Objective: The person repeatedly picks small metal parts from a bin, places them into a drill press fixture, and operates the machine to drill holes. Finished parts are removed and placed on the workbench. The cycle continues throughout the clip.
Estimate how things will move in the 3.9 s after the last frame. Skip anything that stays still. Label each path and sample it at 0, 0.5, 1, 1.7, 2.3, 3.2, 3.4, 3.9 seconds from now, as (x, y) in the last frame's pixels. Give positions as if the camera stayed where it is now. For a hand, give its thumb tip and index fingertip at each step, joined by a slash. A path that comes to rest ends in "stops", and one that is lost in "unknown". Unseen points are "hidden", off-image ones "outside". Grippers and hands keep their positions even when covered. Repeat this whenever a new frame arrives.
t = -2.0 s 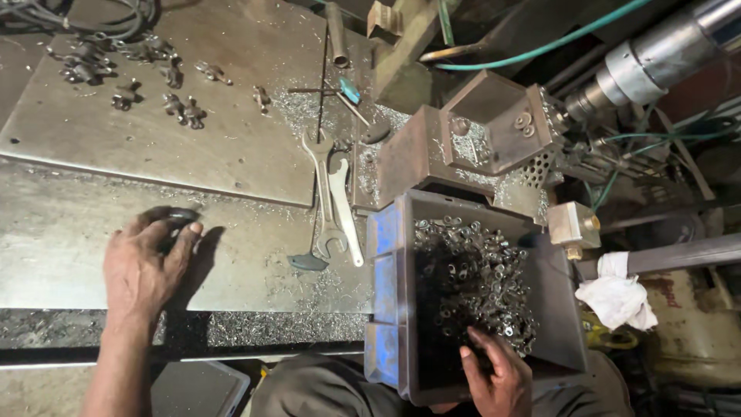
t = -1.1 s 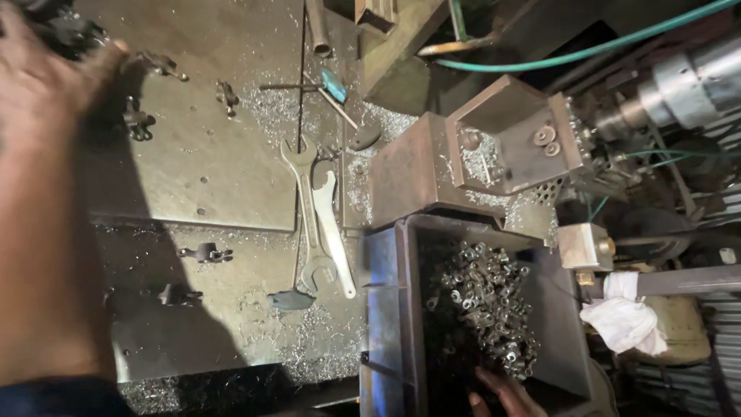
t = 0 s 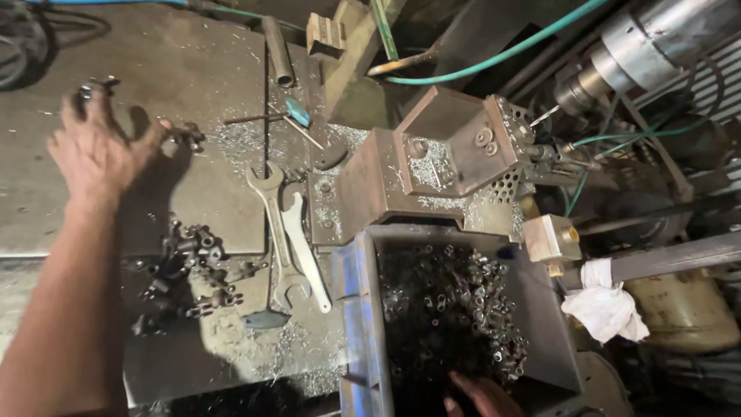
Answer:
small handful of dark metal parts: (179, 136) (179, 136) (198, 146) (246, 188) (231, 217) stops
left hand: (166, 123)/(94, 81) (178, 113)/(102, 74) (173, 129)/(143, 106) (259, 190)/(240, 153) (281, 177)/(278, 172) (441, 371)/(434, 344) (447, 371)/(438, 352) (442, 371)/(437, 349)
right hand: (450, 398)/(455, 374) (464, 406)/(468, 378) (462, 414)/(467, 389) (445, 403)/(453, 376) (442, 403)/(450, 377) (443, 367)/(438, 336) (444, 357)/(436, 334) (429, 347)/(428, 340)

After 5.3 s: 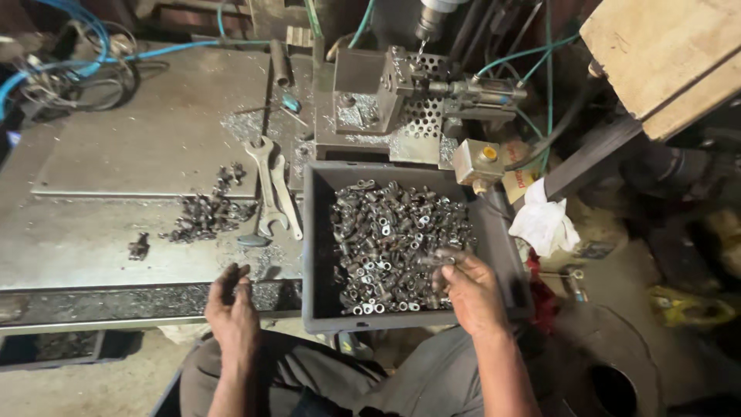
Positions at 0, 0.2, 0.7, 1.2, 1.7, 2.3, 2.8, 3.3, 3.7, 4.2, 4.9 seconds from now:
dark teal T-handle hex key: (255, 236) (255, 236) (255, 236) (255, 236) (245, 237) (382, 89) (348, 182) (325, 246) (346, 258) (345, 255) (132, 236)
small metal rocker arm: (438, 261) (434, 269) (476, 266) (487, 252) (474, 249) (465, 254) (442, 261) (448, 177) (422, 117) (425, 86) (425, 86)
left hand: (242, 280)/(236, 267) (238, 285)/(233, 272) (212, 329)/(203, 315) (238, 263)/(234, 236) (239, 248)/(235, 234) (357, 102)/(341, 92) (384, 93)/(381, 81) (320, 261)/(314, 249) (339, 276)/(336, 260) (334, 271)/(330, 255) (168, 234)/(166, 231)
right hand: (446, 268)/(441, 252) (447, 272)/(440, 263) (487, 271)/(491, 261) (499, 253)/(491, 246) (469, 256)/(466, 249) (442, 261)/(440, 256) (415, 275)/(415, 267) (435, 194)/(433, 183) (425, 115)/(428, 115) (410, 128)/(414, 115) (477, 202)/(495, 180)

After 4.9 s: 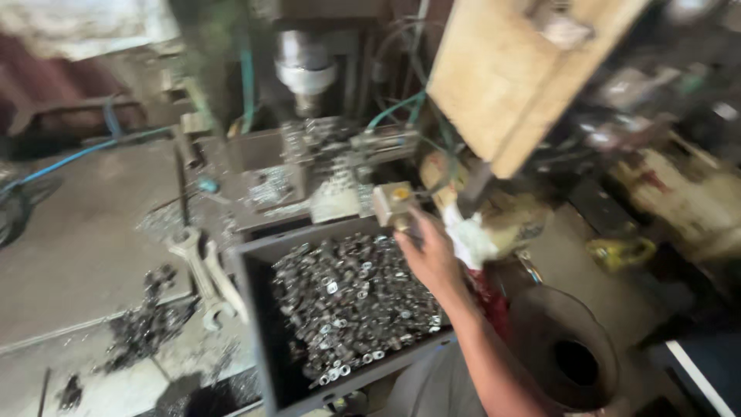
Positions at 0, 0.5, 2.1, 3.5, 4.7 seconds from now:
dark teal T-handle hex key: (44, 392) (55, 395) hidden (279, 329) hidden
small metal rocker arm: hidden hidden (399, 310) (435, 278) (456, 272)
left hand: (94, 366)/(91, 363) (81, 390)/(70, 393) (194, 349)/(184, 340) (274, 351)/(271, 328) (281, 172)/(285, 173)
right hand: (402, 235)/(412, 210) (434, 294)/(437, 274) (382, 320)/(383, 302) (433, 281)/(429, 270) (456, 277)/(453, 270)

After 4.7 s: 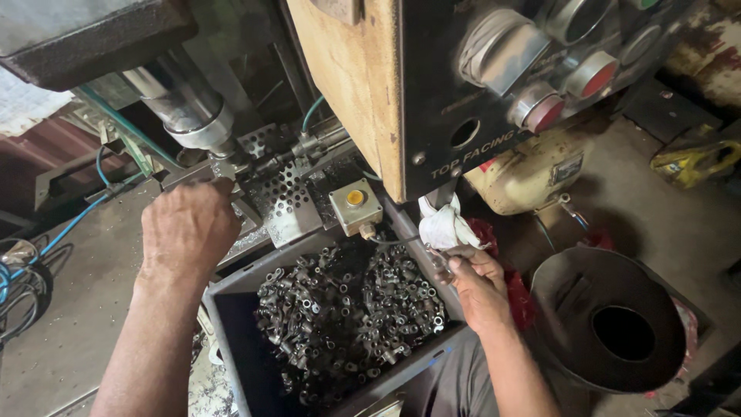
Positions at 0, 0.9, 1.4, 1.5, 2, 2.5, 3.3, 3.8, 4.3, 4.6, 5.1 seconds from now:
dark teal T-handle hex key: hidden (230, 216) (290, 358) (291, 350) (298, 351) (295, 350) (248, 352) outside outside outside (200, 386)
small metal rocker arm: (245, 170) (251, 201) hidden hidden hidden hidden hidden outside hidden hidden hidden
small metal rocker arm: (441, 265) (436, 266) (295, 226) (275, 200) (272, 171) (272, 168) (246, 170) stops
left hand: (215, 204)/(226, 200) (244, 220)/(244, 218) (292, 369)/(288, 348) (293, 363)/(290, 343) (303, 369)/(297, 337) (300, 366)/(295, 334) (257, 371)/(249, 356) outside outside outside/(145, 411) (222, 379)/(215, 363)
right hand: (455, 260)/(450, 253) (445, 264)/(443, 256) (327, 220)/(319, 213) (301, 192)/(299, 186) (290, 155)/(293, 153) (292, 161)/(292, 154) (358, 204)/(361, 185) (402, 255)/(420, 212) (418, 304)/(419, 278) (415, 305)/(416, 283) (361, 334)/(355, 311)

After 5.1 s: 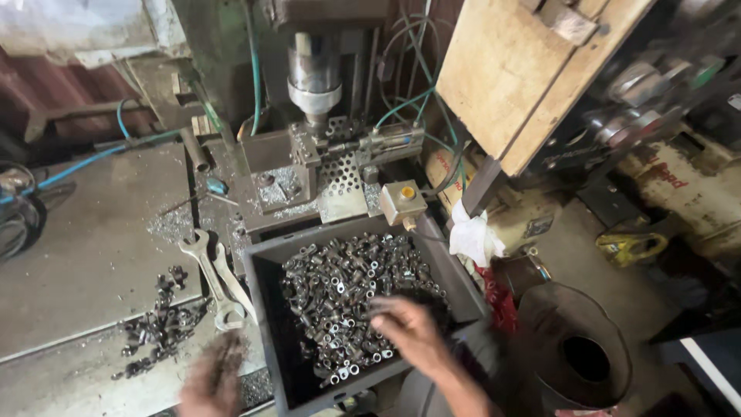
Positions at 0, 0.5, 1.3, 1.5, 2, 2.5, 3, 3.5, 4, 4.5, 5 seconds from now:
dark teal T-handle hex key: (198, 352) (325, 318) (309, 344) (293, 310) hidden hidden hidden hidden hidden (285, 328) (302, 328)
small metal rocker arm: (328, 148) (328, 148) (328, 148) (328, 148) (328, 148) (328, 148) (328, 148) (328, 148) (315, 166) hidden hidden
small metal rocker arm: (373, 308) (359, 307) (448, 265) (452, 261) (457, 268) (468, 267) (464, 269) (465, 268) (459, 266) (390, 236) (329, 162)
left hand: (230, 344)/(226, 328) (331, 331)/(324, 307) (309, 360)/(313, 327) (293, 319)/(300, 297) (287, 172)/(291, 169) (291, 172)/(290, 176) (293, 170)/(295, 172) (292, 169)/(294, 172) (293, 174)/(292, 169) (287, 333)/(288, 318) (300, 346)/(302, 315)
right hand: (376, 323)/(371, 302) (375, 308)/(366, 294) (440, 273)/(444, 262) (448, 272)/(453, 258) (463, 269)/(462, 262) (475, 272)/(474, 263) (471, 274)/(469, 265) (469, 273)/(466, 264) (464, 271)/(463, 264) (405, 247)/(398, 236) (336, 159)/(336, 158)

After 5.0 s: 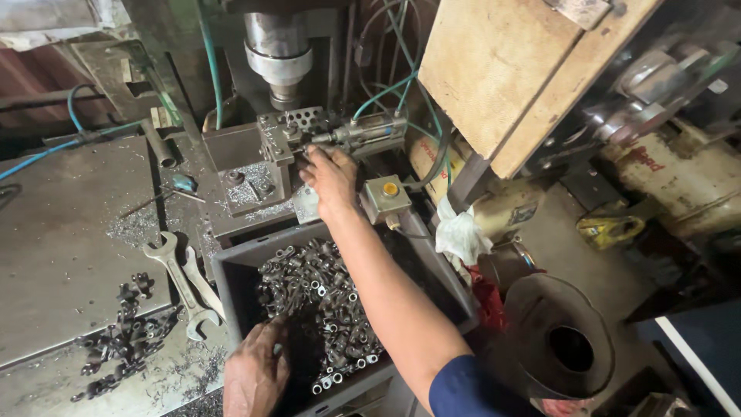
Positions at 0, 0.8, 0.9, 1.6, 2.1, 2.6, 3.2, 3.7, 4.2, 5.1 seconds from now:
dark teal T-handle hex key: (281, 332) (281, 328) (283, 322) (278, 319) (166, 352) (74, 359) (60, 371) (110, 387) (319, 330) (246, 274)
small metal rocker arm: hidden hidden hidden hidden hidden hidden (405, 307) (326, 336) (337, 322) (442, 264)
left hand: (280, 352)/(281, 319) (280, 352)/(281, 316) (281, 350)/(280, 320) (277, 348)/(279, 318) (173, 359)/(170, 330) (104, 363)/(101, 357) (95, 352)/(83, 365) (135, 367)/(136, 363) (325, 348)/(322, 330) (262, 276)/(266, 253)
right hand: (313, 151)/(313, 150) (380, 206)/(387, 181) (378, 204)/(386, 174) (373, 214)/(377, 184) (402, 291)/(401, 263) (411, 296)/(411, 277) (424, 289)/(406, 274) (330, 354)/(318, 331) (339, 332)/(332, 317) (452, 264)/(453, 258)

